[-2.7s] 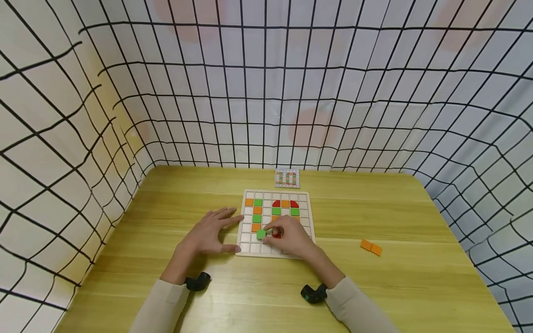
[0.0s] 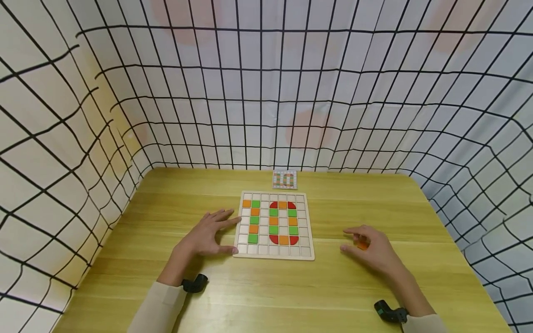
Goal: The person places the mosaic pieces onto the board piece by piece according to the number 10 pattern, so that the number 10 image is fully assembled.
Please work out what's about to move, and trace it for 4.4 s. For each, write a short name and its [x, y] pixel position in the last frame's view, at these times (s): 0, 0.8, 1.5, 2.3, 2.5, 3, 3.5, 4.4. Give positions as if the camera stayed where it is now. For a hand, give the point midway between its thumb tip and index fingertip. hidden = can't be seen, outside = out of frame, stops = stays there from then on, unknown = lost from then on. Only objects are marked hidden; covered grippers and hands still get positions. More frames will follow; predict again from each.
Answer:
orange square mosaic tile: hidden [373, 250] [353, 238] [303, 225] [288, 227] [258, 229] [244, 233] [244, 237]
orange square mosaic tile: [362, 245] [363, 246] [344, 236] stops
right hand: [345, 239] [371, 248] [351, 237] [303, 228] [288, 229] [259, 231] [243, 235] [242, 238]

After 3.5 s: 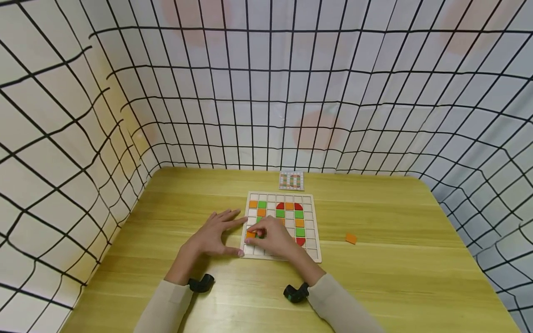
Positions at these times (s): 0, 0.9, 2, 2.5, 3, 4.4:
orange square mosaic tile: [351, 239] [351, 239] [351, 239] [351, 239] [352, 239] [308, 232]
right hand: [250, 236] [248, 239] [310, 231] [343, 233] [351, 238] [311, 234]

